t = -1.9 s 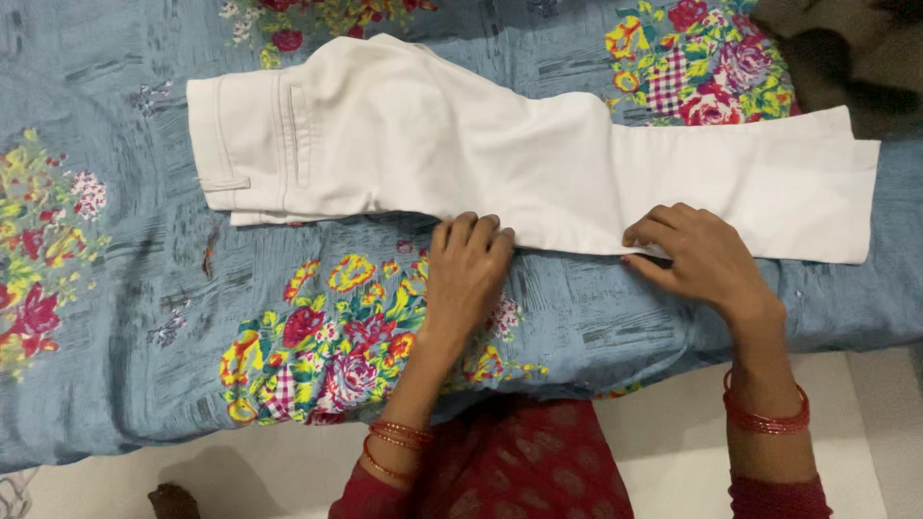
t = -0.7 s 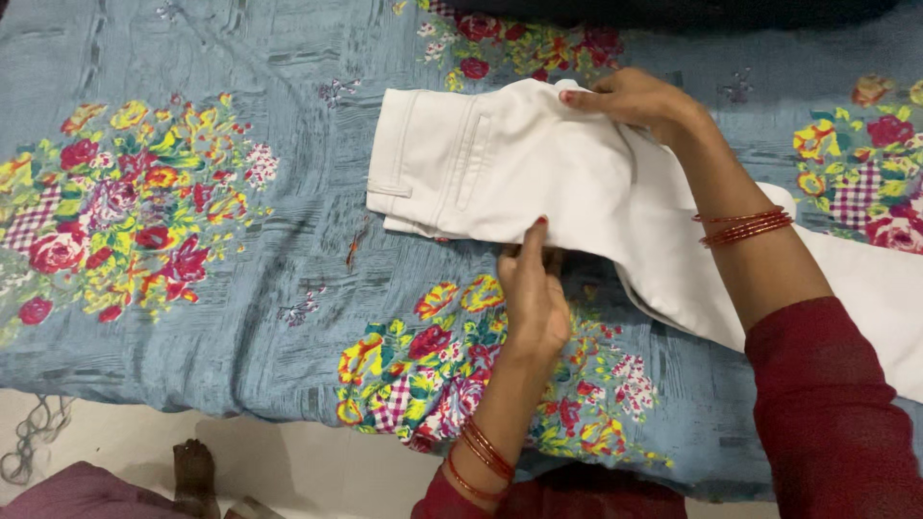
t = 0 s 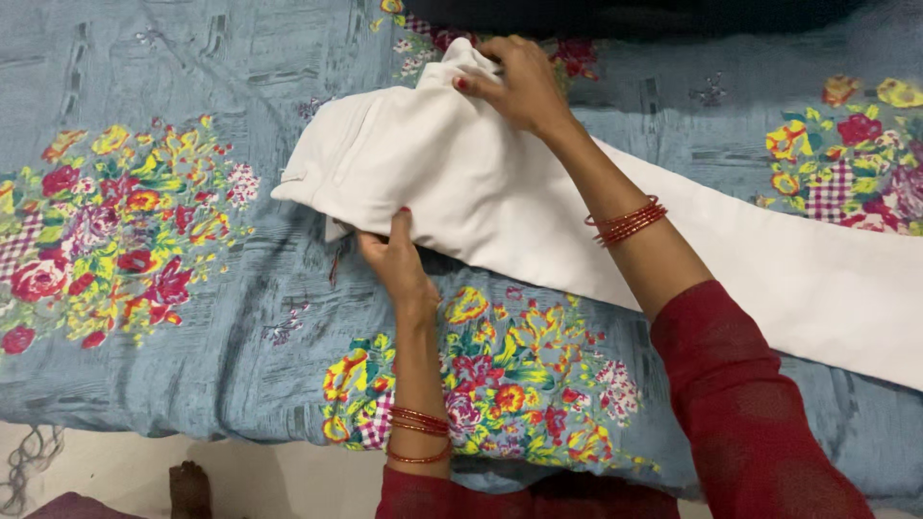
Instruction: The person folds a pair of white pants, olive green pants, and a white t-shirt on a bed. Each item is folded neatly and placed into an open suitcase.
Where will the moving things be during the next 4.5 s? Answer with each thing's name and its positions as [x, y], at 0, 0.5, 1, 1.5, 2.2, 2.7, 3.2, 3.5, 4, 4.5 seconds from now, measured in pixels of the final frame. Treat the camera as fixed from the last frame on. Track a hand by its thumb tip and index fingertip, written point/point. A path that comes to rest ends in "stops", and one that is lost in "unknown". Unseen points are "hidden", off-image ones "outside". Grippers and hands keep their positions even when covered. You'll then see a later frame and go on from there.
white pants: [562, 209] [568, 207] [577, 198] [588, 196] [599, 209] [578, 206] [620, 210] [574, 200] [529, 191] [532, 201]
left hand: [403, 209]/[377, 192] [633, 265]/[613, 215] [660, 274]/[647, 223] [664, 276]/[652, 225] [721, 320]/[717, 271] [837, 328]/[849, 299] [885, 330]/[874, 266] [811, 273]/[782, 243] [645, 235]/[613, 208] [670, 289]/[629, 266]
right hand: [459, 80]/[481, 57] [723, 211]/[737, 185] [714, 230]/[744, 184] [878, 250]/[889, 231] outside outside outside outside/[906, 190] [789, 196]/[778, 173] [774, 199]/[758, 195]

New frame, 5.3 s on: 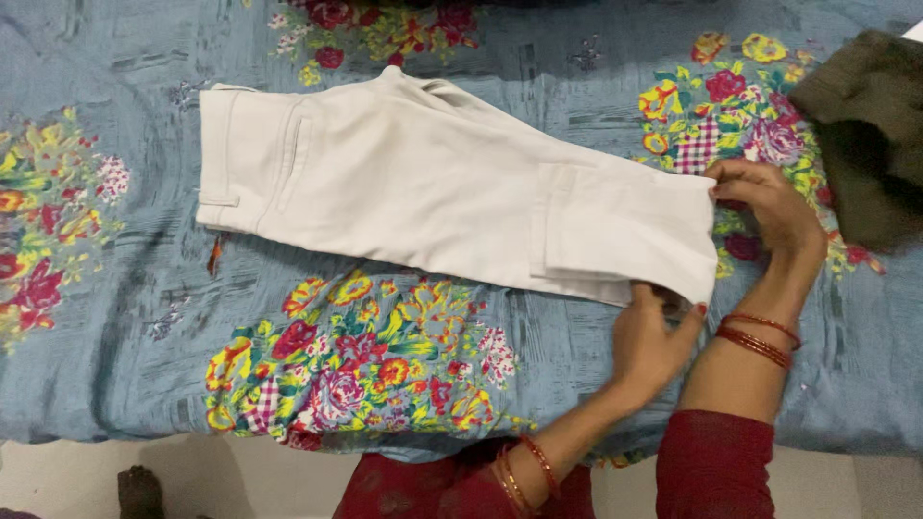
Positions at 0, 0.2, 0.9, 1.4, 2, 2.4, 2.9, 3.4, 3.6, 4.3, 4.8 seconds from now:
white pants: [454, 187] [458, 192] [458, 182] [446, 178] [430, 184] [425, 182] [433, 180] [438, 186] [436, 185] [443, 184] [562, 204]
left hand: [702, 305]/[663, 281] [671, 290]/[651, 282] [572, 259]/[581, 260] [510, 236]/[513, 223] [489, 254]/[429, 218] [495, 252]/[483, 209] [458, 205]/[434, 201] [587, 325]/[576, 228] [604, 315]/[595, 222] [618, 298]/[587, 213] [709, 281]/[733, 219]
right hand: [725, 184]/[711, 181] [716, 188]/[698, 173] [580, 187]/[579, 162] [543, 162]/[552, 149] [571, 140]/[573, 109] [656, 187]/[670, 186] [647, 202]/[665, 181] [668, 191]/[659, 209] [661, 193]/[651, 195] [674, 200]/[659, 190] [825, 218]/[809, 197]

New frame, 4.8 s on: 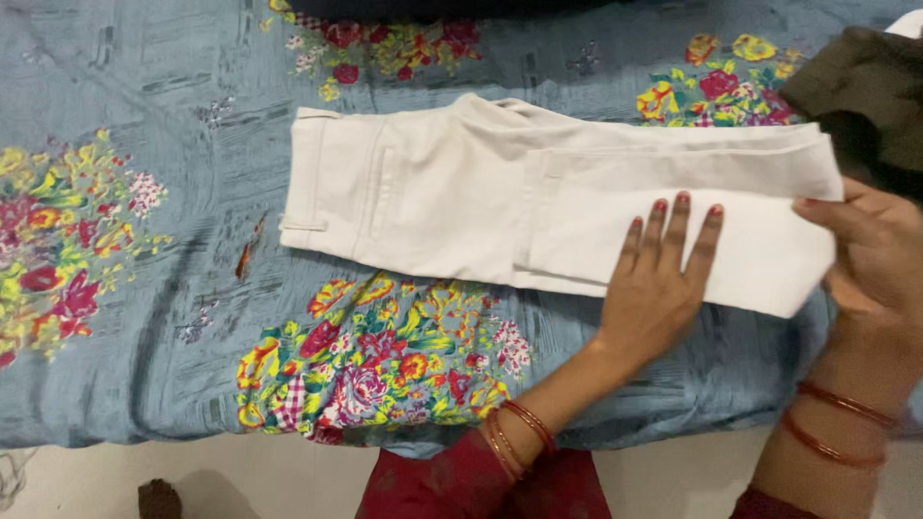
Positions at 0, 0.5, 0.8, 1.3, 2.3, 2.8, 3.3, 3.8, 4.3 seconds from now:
white pants: [555, 202] [492, 199] [454, 210] [438, 198] [434, 200] [433, 183] [449, 180] [466, 176] [472, 179]
left hand: [696, 267]/[713, 206] [556, 239]/[556, 223] [424, 238]/[410, 217] [370, 246]/[325, 194] [339, 215]/[284, 210] [339, 192]/[321, 180] unknown
right hand: [800, 205]/[785, 186] [634, 129]/[618, 74] [472, 159]/[467, 135] [401, 127]/[414, 121] [354, 138]/[363, 110] [388, 115]/[381, 90] unknown

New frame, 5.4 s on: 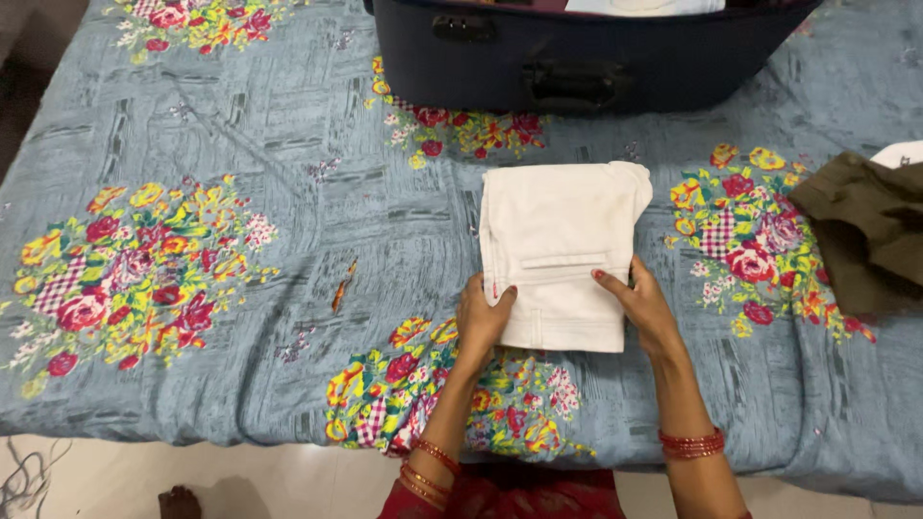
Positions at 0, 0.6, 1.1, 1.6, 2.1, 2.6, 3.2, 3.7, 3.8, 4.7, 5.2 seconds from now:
white pants: [560, 255] [634, 153] outside outside outside outside stops
olive green cargo pants: [865, 231] [865, 231] [865, 231] [865, 231] [865, 231] [865, 231] outside outside outside outside [794, 181]
left hand: [514, 290]/[482, 275] [550, 188]/[533, 173] outside outside outside [828, 81]/[854, 32] [808, 242]/[825, 211] [729, 262]/[730, 235] [771, 272]/[769, 237] [790, 289]/[809, 249] [716, 297]/[698, 257]
right hand: [595, 274]/[603, 253] [677, 158]/[695, 108] outside [691, 26]/outside outside [830, 79]/[874, 31] [807, 240]/[827, 218] [720, 262]/[743, 233] [770, 272]/[795, 238] outside [745, 251]/[736, 231]

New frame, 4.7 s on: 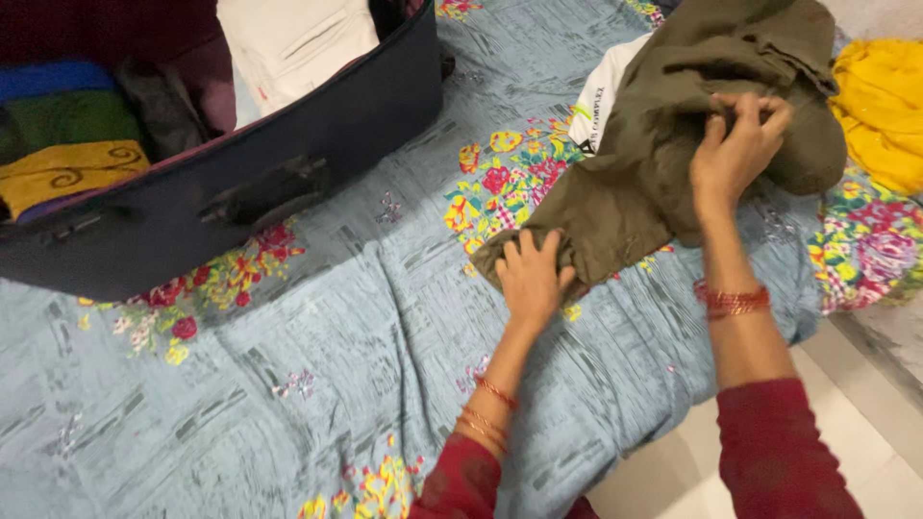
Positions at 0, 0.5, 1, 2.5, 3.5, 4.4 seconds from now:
olive green cargo pants: [692, 137] [493, 241] [393, 375] [376, 395] outside [238, 495]
left hand: [568, 271]/[557, 230] [507, 348]/[470, 317] [290, 405]/[278, 411] [318, 435]/[311, 402] outside outside
right hand: [710, 128]/[720, 105] [469, 345]/[442, 343] [396, 452]/[370, 463] [427, 325]/[430, 282] [327, 268]/[307, 248] [316, 417]/[305, 406]

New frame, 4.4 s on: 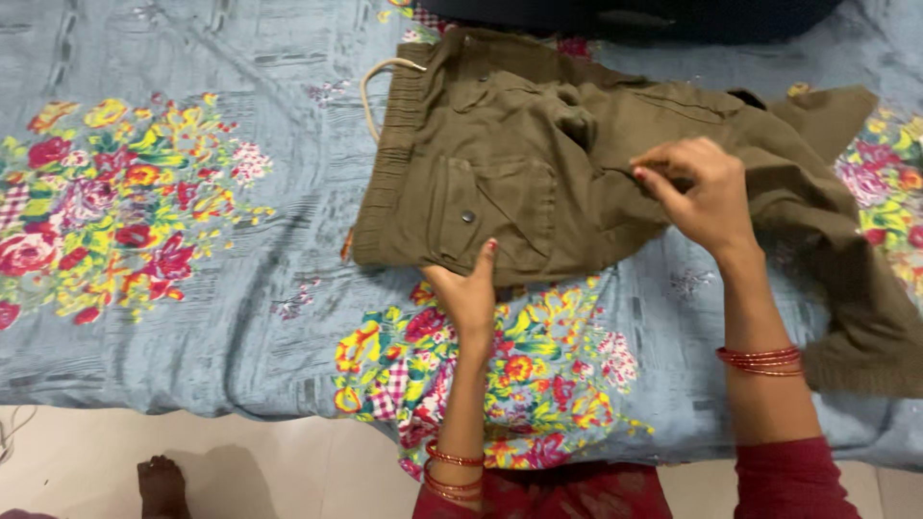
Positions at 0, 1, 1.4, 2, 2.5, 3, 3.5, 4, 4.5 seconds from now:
olive green cargo pants: [598, 166] [633, 168] [634, 167] [632, 205] [630, 194] [618, 174] [643, 189] [655, 198] [609, 202]
left hand: [491, 243]/[424, 235] [460, 224]/[389, 209] [457, 226]/[390, 211] [440, 233]/[373, 246] [764, 352]/[749, 278] [757, 330]/[751, 277] [827, 349]/[860, 322] [818, 303]/[790, 288] [709, 212]/[704, 198]
right hand: [637, 173]/[639, 158] [659, 250]/[654, 211] [695, 234]/[696, 214] [666, 323]/[669, 295] [814, 171]/[848, 149] [852, 52]/[875, 3] outside outside/[901, 330] [899, 246]/outside

